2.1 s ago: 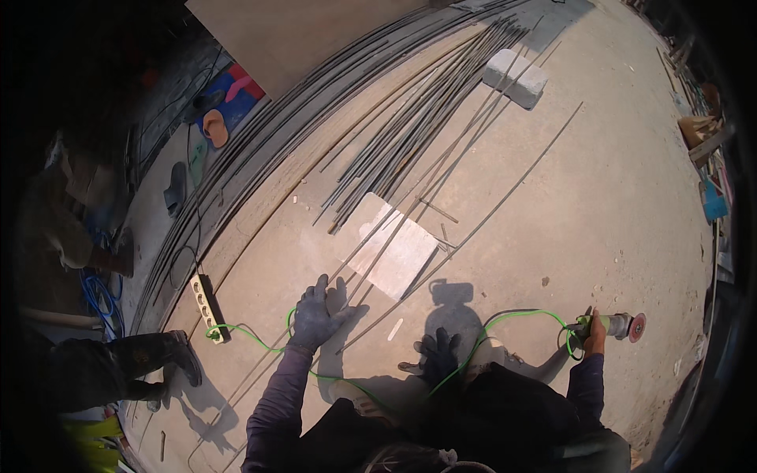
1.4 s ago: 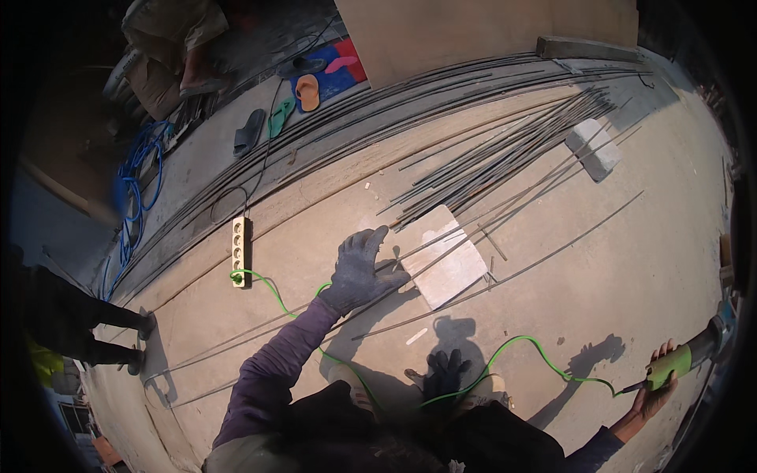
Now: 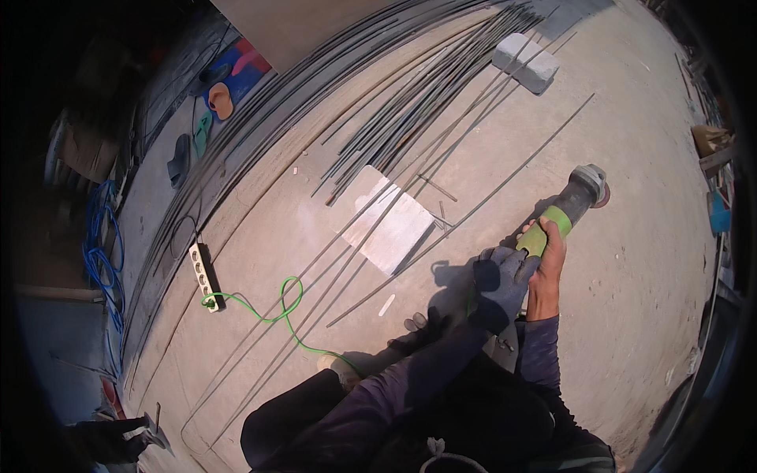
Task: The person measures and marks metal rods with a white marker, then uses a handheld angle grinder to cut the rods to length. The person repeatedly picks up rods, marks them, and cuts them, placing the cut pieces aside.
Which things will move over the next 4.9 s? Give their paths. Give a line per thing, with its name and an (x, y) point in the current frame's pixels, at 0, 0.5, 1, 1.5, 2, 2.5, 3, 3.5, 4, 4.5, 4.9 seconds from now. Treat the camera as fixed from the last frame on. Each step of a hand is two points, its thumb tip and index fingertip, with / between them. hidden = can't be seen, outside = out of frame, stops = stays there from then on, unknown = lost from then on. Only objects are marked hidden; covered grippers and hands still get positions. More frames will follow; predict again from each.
green angle grinder: (565, 209) (542, 207) (526, 191) (544, 118) (445, 172) (406, 185) (413, 184) (413, 184) (413, 182) (416, 182) (419, 182)
left hand: (533, 267)/(524, 259) (426, 226)/(407, 209) (353, 257)/(325, 233) (371, 255)/(348, 240) (366, 256)/(339, 240) (355, 255)/(326, 249) stops
right hand: (545, 219)/(537, 218) (519, 238)/(526, 226) (504, 219)/(510, 216) (525, 153)/(535, 146) (451, 218)/(461, 188) (429, 234)/(439, 197) (439, 232)/(446, 197) (438, 230)/(447, 194) (440, 230)/(448, 202) (441, 229)/(449, 198) (447, 230)/(453, 198)

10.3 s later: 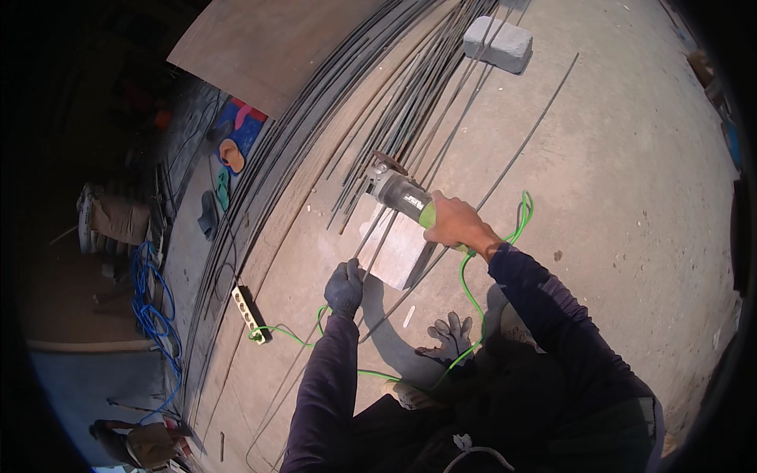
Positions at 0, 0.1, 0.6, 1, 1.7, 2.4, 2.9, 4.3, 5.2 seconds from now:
green angle grinder: (402, 194) (401, 194) (402, 194) (438, 167) (405, 207) (412, 204) stops
long bent metal rod: (362, 245) (362, 245) (361, 245) (324, 249) (319, 266) stops
left hand: (354, 263)/(356, 265) (353, 264)/(356, 265) (353, 262)/(355, 268) (331, 249)/(319, 253) (371, 263)/(368, 278) stops
right hand: (433, 234)/(440, 206) (434, 234)/(439, 207) (431, 234)/(438, 204) (454, 213)/(465, 179) (437, 248)/(441, 211) (444, 241)/(446, 208) stops

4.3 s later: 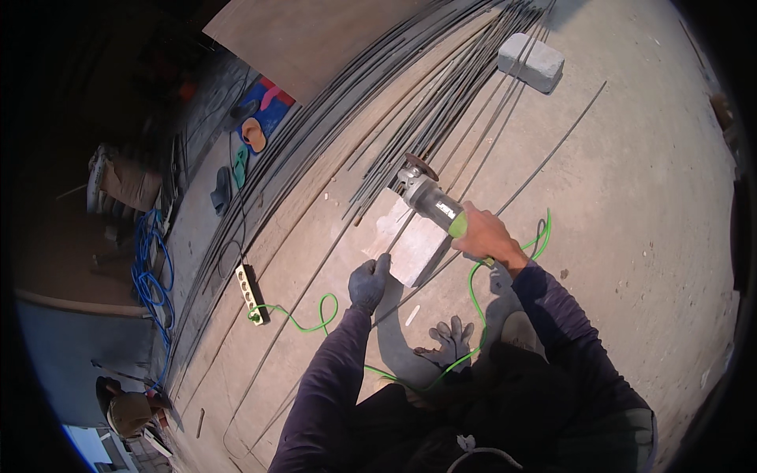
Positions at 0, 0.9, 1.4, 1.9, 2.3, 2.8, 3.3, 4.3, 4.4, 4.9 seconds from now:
green angle grinder: (433, 202) (433, 201) (434, 201) (511, 166) (547, 187) (537, 193) (491, 216) (647, 327) (643, 340) (642, 333)
left hand: (386, 257)/(382, 274) (384, 257)/(379, 274) (384, 256)/(380, 274) (385, 259)/(375, 269) (517, 262)/(501, 242) (522, 257)/(508, 243) (525, 219)/(509, 209) (447, 379)/(447, 362) (440, 380)/(441, 364) (389, 376)/(385, 364)
right hand: (458, 244)/(467, 210) (458, 244)/(466, 212) (456, 245)/(464, 209) (497, 203)/(503, 189) (524, 198)/(525, 197) (525, 208)/(527, 206) (502, 257)/(504, 240) (638, 326)/(639, 336) (636, 332)/(635, 340) (630, 321)/(638, 336)

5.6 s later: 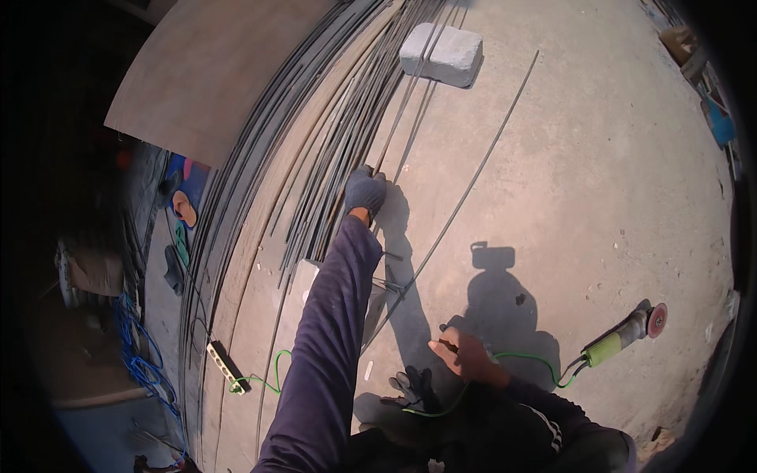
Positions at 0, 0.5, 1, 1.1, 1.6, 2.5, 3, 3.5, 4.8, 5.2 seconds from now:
long bent metal rod: (277, 331) (277, 331) (277, 331) (277, 331) (269, 374) (263, 370) (293, 310) (340, 220) (323, 290) (316, 303)
pair of cut metal rods: (400, 112) (353, 105) (344, 154) hidden hidden hidden hidden hidden hidden hidden
small marker pen: (448, 342) (454, 332) (455, 332) (455, 333) (352, 358) hidden hidden hidden hidden hidden
left hand: (383, 173)/(371, 174) (337, 162)/(332, 179) (292, 213)/(275, 206) (268, 255)/(254, 247) (274, 379)/(268, 377) (258, 388)/(257, 387) (281, 348)/(279, 341) (345, 233)/(335, 220) (304, 333)/(306, 337) (291, 366)/(295, 373)
right hand: (433, 345)/(444, 347) (442, 336)/(453, 342) (444, 338)/(456, 341) (445, 339)/(455, 341) (361, 366)/(354, 353) (295, 387)/(298, 377) (352, 297)/(358, 275) (445, 170)/(461, 165) (445, 172)/(444, 184) (421, 231)/(420, 236)

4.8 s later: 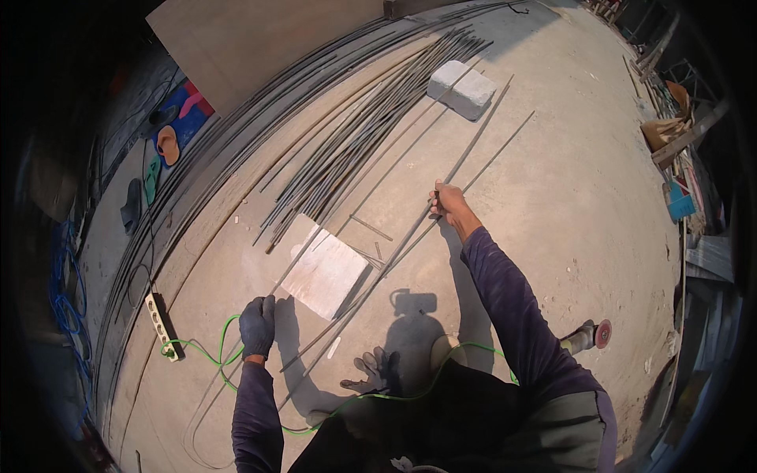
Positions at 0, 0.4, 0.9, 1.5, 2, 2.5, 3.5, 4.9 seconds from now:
long bent metal rod: (296, 261) (286, 272) (278, 283) (276, 288) (276, 288) (276, 288) (276, 288) (287, 270)
straight metal rod: (428, 228) (428, 228) (428, 228) (386, 270) (401, 259) (416, 267) (381, 195) (361, 215)
small marker pen: hidden hidden hidden (380, 266) (429, 240) (444, 246) hidden hidden
left hand: (269, 300)/(267, 306) (242, 337)/(243, 347) (241, 342)/(235, 339) (339, 353)/(332, 341) (334, 348)/(329, 336) (338, 350)/(335, 332) (266, 354)/(257, 350) (242, 355)/(234, 355)
right hand: (436, 181)/(432, 191) (404, 225)/(401, 231) (429, 230)/(438, 243) (380, 280)/(394, 281) (422, 229)/(425, 241) (445, 229)/(445, 240) (371, 192)/(371, 205) (356, 190)/(355, 201)

